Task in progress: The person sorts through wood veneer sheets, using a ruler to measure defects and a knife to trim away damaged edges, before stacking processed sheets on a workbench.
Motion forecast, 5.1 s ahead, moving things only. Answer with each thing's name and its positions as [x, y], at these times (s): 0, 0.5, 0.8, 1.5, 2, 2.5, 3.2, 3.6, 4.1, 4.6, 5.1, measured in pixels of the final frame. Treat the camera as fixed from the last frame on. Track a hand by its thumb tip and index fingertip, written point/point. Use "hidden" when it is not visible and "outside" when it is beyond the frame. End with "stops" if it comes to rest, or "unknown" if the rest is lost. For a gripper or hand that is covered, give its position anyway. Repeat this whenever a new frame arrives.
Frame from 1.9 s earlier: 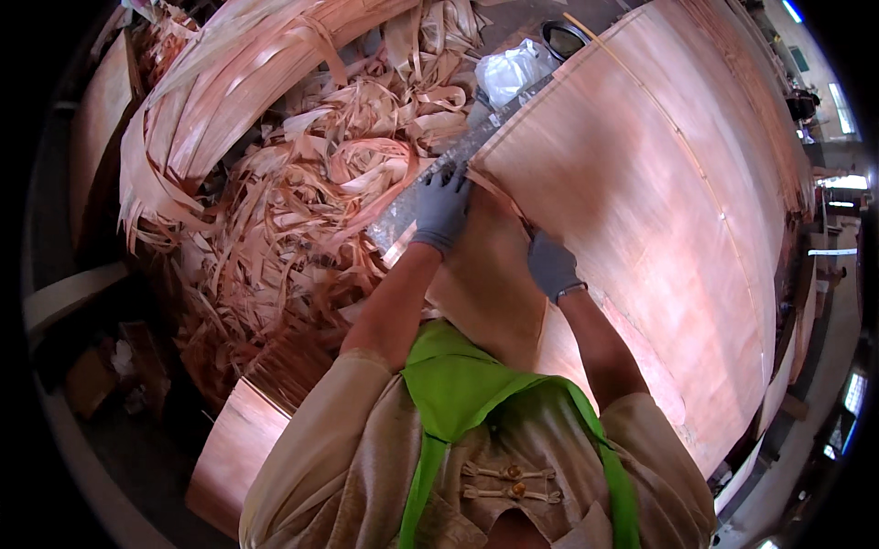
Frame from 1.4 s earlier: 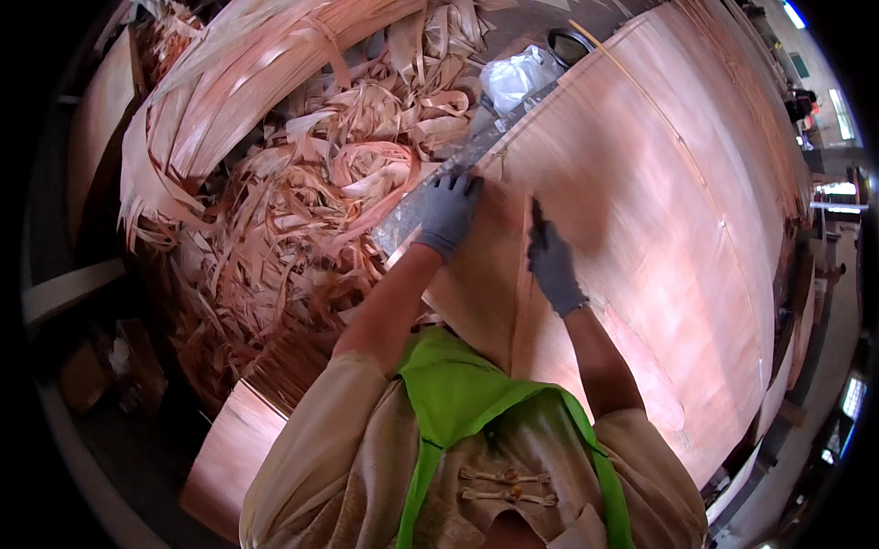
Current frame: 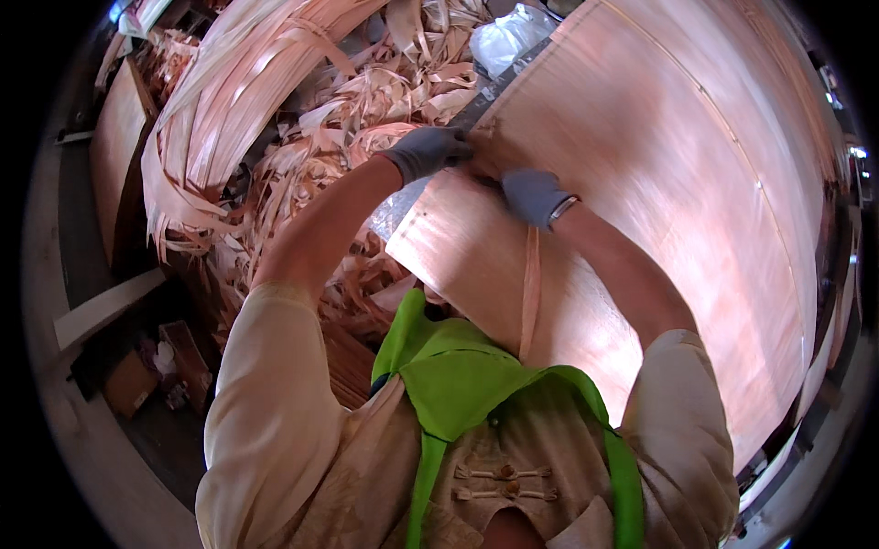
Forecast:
small dark knife: [485, 180] [548, 198] [541, 193] [552, 394] [526, 339] [690, 330] hidden hidden [820, 373] [785, 419] [578, 281]
narrow veneer offcut: [530, 288] [530, 288] [530, 288] [530, 288] [542, 318] hidden hidden hidden hidden hidden hidden
white tape strip: hidden hidden hidden hidden hidden hidden hidden hidden [822, 373] [749, 415] [548, 250]
left hand: [468, 158]/[456, 153] [469, 150]/[461, 151] [471, 153]/[462, 150] [465, 152]/[464, 150] [467, 143]/[461, 146] [447, 133]/[460, 126] [249, 206]/[246, 183] [385, 216]/[405, 186] unknown
right hand: [507, 188]/[510, 188] [563, 205]/[566, 199] [541, 208]/[554, 200] [552, 403]/[552, 393] [518, 356]/[535, 351] [608, 490]/[610, 484] unknown

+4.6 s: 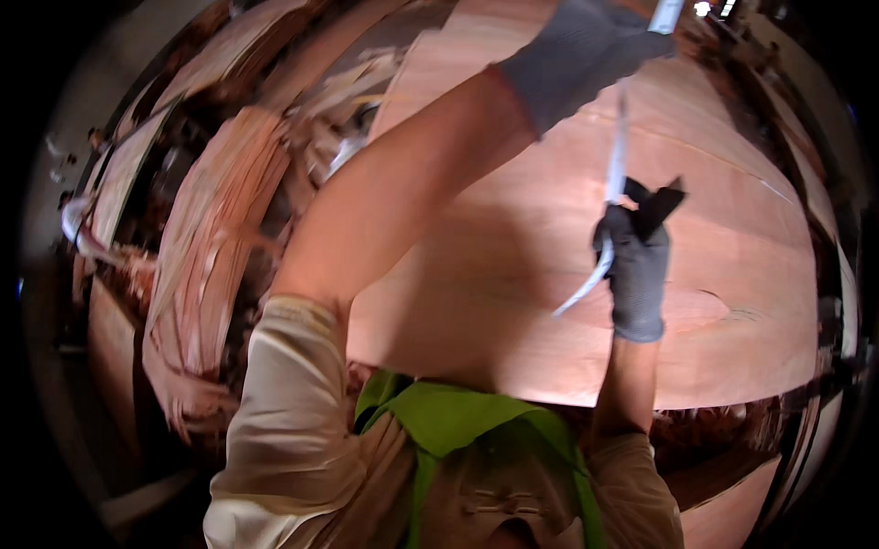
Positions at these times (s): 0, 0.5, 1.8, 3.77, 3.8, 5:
small dark knife: [658, 209] [432, 288] [366, 319] [389, 271] [385, 274] [530, 296]
white tape strip: [607, 247] [405, 282] [369, 296] [383, 258] [384, 262] [514, 289]
left hand: [657, 42]/[647, 58] [353, 265]/[361, 258] [384, 265]/[409, 270] [362, 273]/[372, 265] [360, 272]/[371, 265] [495, 282]/[516, 283]
right hand: [607, 206]/[604, 195] [410, 292]/[408, 296] [352, 320]/[350, 327] [373, 278]/[375, 282] [368, 282]/[368, 286] [511, 299]/[506, 309]

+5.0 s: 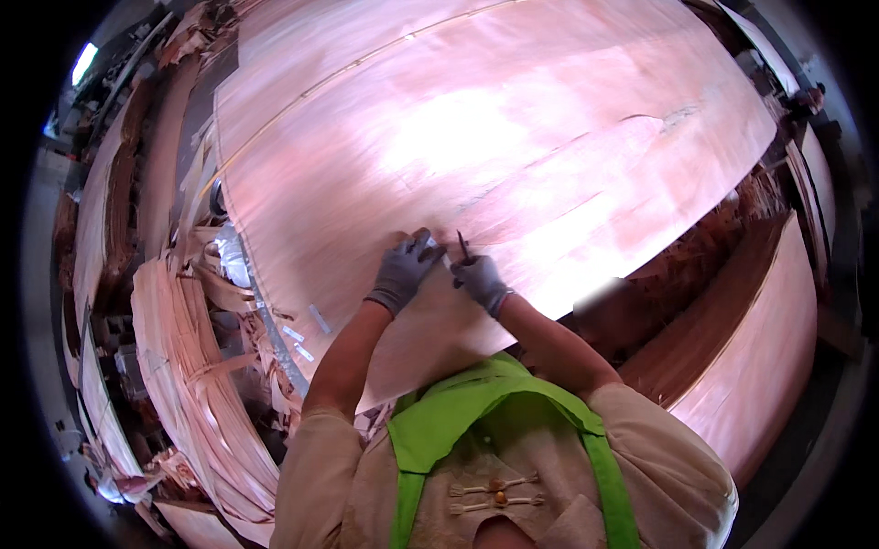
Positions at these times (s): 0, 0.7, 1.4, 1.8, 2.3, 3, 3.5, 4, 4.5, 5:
small dark knife: [463, 247] [551, 219] outside outside outside [561, 230] [575, 157] [627, 176] [641, 201] [670, 148]
white tape strip: [442, 255] [533, 230] stops
white tape strip: hidden hidden outside outside [357, 5] [535, 238] [557, 165] [609, 172] [632, 198] [657, 146]
left hand: [422, 260]/[441, 246] [523, 238]/[533, 221] [513, 218]/[525, 185] [444, 287]/[438, 257] [319, 113]/[266, 86] [465, 134]/[466, 121] [529, 182]/[534, 161] [553, 174]/[565, 157] [614, 182]/[624, 174] [630, 145]/[634, 135]
right hand: [448, 264]/[450, 275] [540, 220]/[544, 222] outside outside outside/[344, 1] [552, 248]/[542, 241] [572, 172]/[560, 154] [617, 182]/[615, 191] [634, 204]/[632, 213] [663, 153]/[661, 158]

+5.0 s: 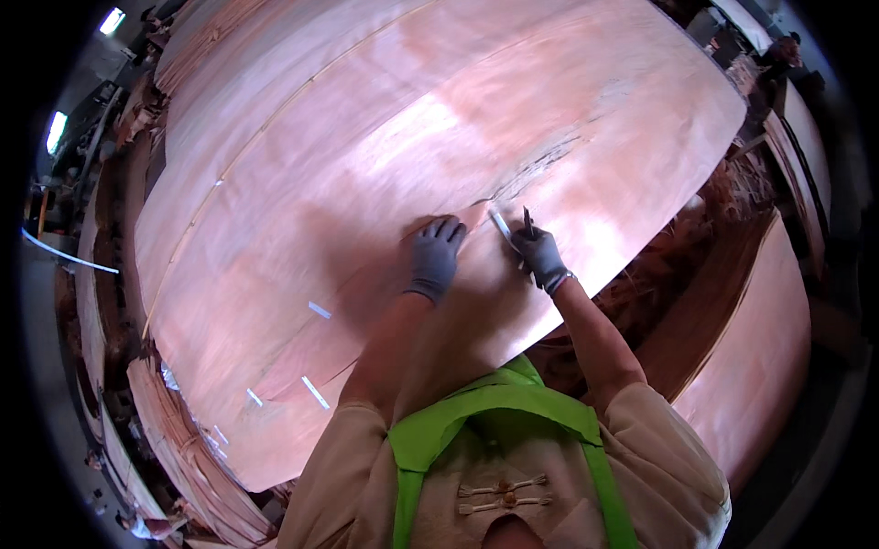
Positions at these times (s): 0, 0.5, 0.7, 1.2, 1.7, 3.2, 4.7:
small dark knife: [527, 224] [504, 194] [510, 192] [535, 225] [546, 152] [643, 254] [591, 263]
large cracked veneer sheet: [412, 213] [412, 213] [412, 213] [412, 213] [412, 213] [435, 211] [449, 258]
long bamboo measuring stick: [222, 180] [222, 180] [222, 180] [222, 180] [222, 180] [222, 180] [378, 148]
white tape strip: [503, 228] [489, 212] [493, 211] [517, 225] [536, 164] [543, 157] hidden
left hand: [451, 245]/[459, 226] [474, 223]/[481, 197] [474, 227]/[484, 202] [479, 226]/[496, 206] [523, 177]/[530, 155] [405, 409]/[416, 420] [375, 402]/[396, 403]
right hand: [513, 236]/[512, 242] [490, 210]/[491, 211] [494, 206]/[498, 211] [524, 231]/[522, 229] [535, 163]/[539, 163] [627, 247]/[628, 262] [573, 267]/[573, 280]

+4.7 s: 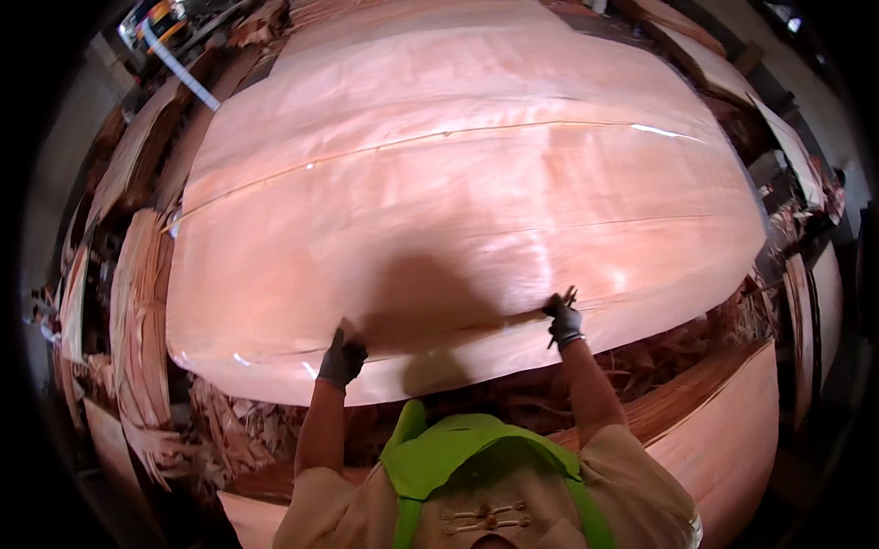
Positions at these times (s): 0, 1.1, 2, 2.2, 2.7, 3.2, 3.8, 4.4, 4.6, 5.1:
small dark knife: [569, 296] [574, 330] [541, 237] [544, 238] [542, 220] [394, 169] [241, 182] [256, 208] hidden hidden
large cracked veneer sheet: [453, 247] [447, 238] [403, 212] [392, 211] [370, 196] [189, 237] stops
long bamboo measuring stick: [439, 135] [434, 151] [385, 169] [385, 169] [385, 169] [305, 192] [259, 130] stops
left hand: [334, 330]/[351, 342] [360, 374]/[360, 382] [359, 239]/[337, 222] [363, 252]/[339, 237] [326, 247]/[306, 230] [292, 287]/[275, 275] [312, 426]/[304, 428] [199, 389]/[192, 386] [96, 291]/[92, 280] [61, 299]/[61, 293]
right hand: [552, 293]/[549, 307] [562, 333]/[561, 339] [532, 237]/[527, 249] [536, 243]/[532, 252] [532, 223]/[540, 216] [392, 167]/[396, 162] [243, 187]/[246, 190] [252, 216]/[254, 220] [255, 217]/[268, 208] [198, 223]/[201, 227]

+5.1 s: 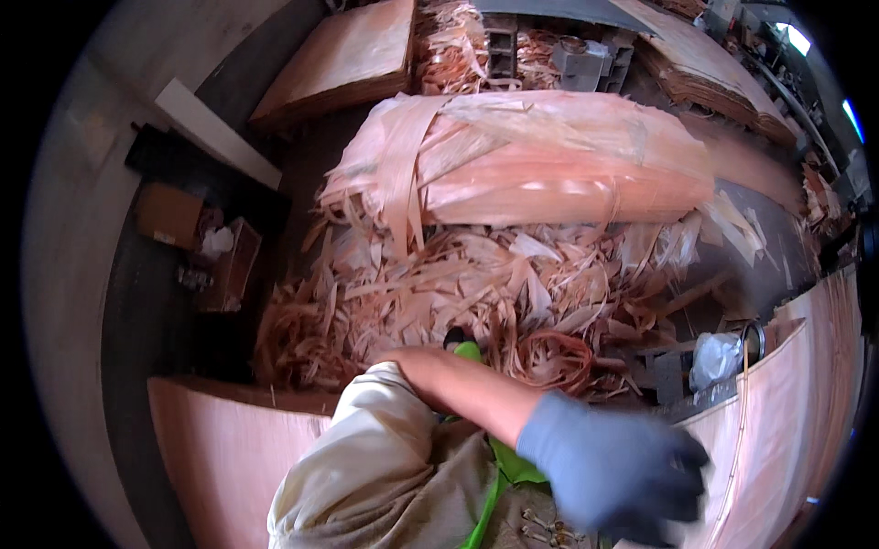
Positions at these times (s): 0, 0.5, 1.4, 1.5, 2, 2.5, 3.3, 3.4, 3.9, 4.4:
small dark knife: hidden hidden hidden hidden [631, 461] [468, 499] hidden hidden hidden [459, 436]
long wide veneer strip: [401, 165] [401, 165] [410, 125] [441, 105] [687, 78] [549, 104] [500, 112] [483, 113] stops
pointed veneer strip: hidden hidden hidden hidden [398, 171] [398, 171] [398, 171] [398, 171] [395, 171] [426, 64]
left hand: [653, 530]/[674, 507] [443, 182]/[430, 168] [395, 70]/[402, 69] [422, 47]/[427, 46] [761, 203]/[771, 184] [547, 74]/[549, 60] [463, 177]/[468, 171] [426, 156]/[423, 149] [396, 175]/[373, 163] [455, 89]/[444, 76]
right hand: [664, 484]/[658, 483] [612, 319]/[606, 322] [583, 347]/[586, 353] [581, 340]/[587, 347] [638, 437]/[643, 430] [474, 490]/[478, 487] [522, 392]/[522, 392] [521, 376]/[520, 378] [506, 394]/[505, 395] [459, 428]/[460, 429]

